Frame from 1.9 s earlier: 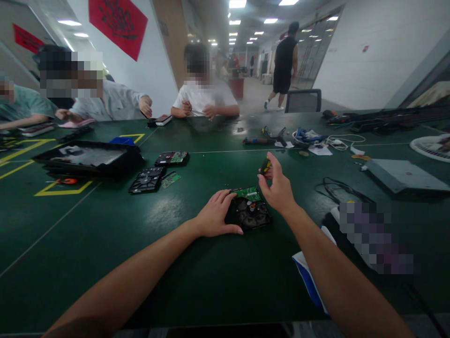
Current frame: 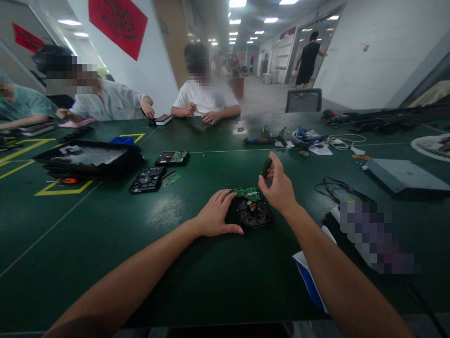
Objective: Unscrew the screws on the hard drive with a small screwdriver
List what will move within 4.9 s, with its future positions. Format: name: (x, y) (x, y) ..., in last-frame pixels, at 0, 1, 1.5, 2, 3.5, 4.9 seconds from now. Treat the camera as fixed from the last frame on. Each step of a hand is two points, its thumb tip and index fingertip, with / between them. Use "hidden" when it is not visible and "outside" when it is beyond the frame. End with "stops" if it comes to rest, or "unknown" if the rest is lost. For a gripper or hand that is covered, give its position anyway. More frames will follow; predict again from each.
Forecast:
right hand: (261, 177)/(271, 152) (261, 175)/(271, 153) (262, 175)/(270, 153) (266, 173)/(273, 151) (273, 163)/(273, 156) (278, 162)/(272, 159)

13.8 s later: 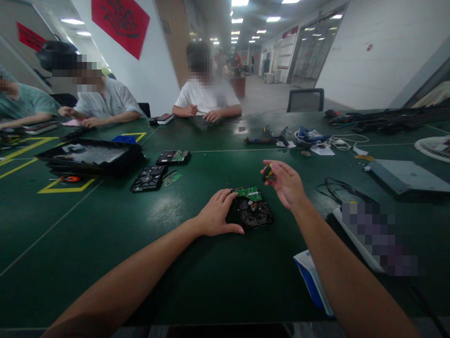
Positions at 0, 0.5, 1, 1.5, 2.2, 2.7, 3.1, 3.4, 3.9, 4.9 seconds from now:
right hand: (271, 164)/(266, 162) (280, 159)/(270, 165) (273, 163)/(271, 166) (277, 160)/(268, 162) (276, 162)/(269, 160) (280, 160)/(271, 163) (271, 164)/(272, 166) (282, 159)/(274, 160) (270, 165)/(269, 167) (277, 161)/(273, 165)

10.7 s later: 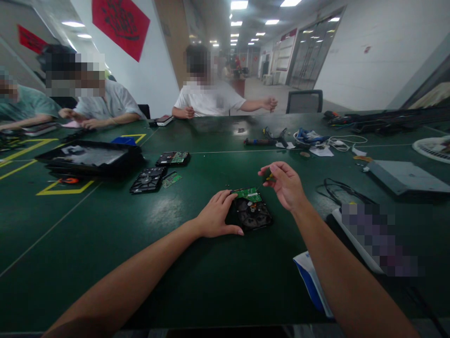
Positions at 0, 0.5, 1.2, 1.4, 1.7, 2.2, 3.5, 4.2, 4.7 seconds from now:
small black and yellow screwdriver: (267, 177) (266, 176) (267, 176) (269, 176) (268, 175) (268, 176) (272, 175) (272, 178) (278, 177)
right hand: (270, 165)/(270, 167) (269, 165)/(270, 167) (271, 165)/(272, 168) (275, 163)/(272, 161) (277, 162)/(271, 165) (272, 164)/(269, 163) (276, 162)/(271, 164) (279, 163)/(273, 167) (286, 160)/(280, 166)

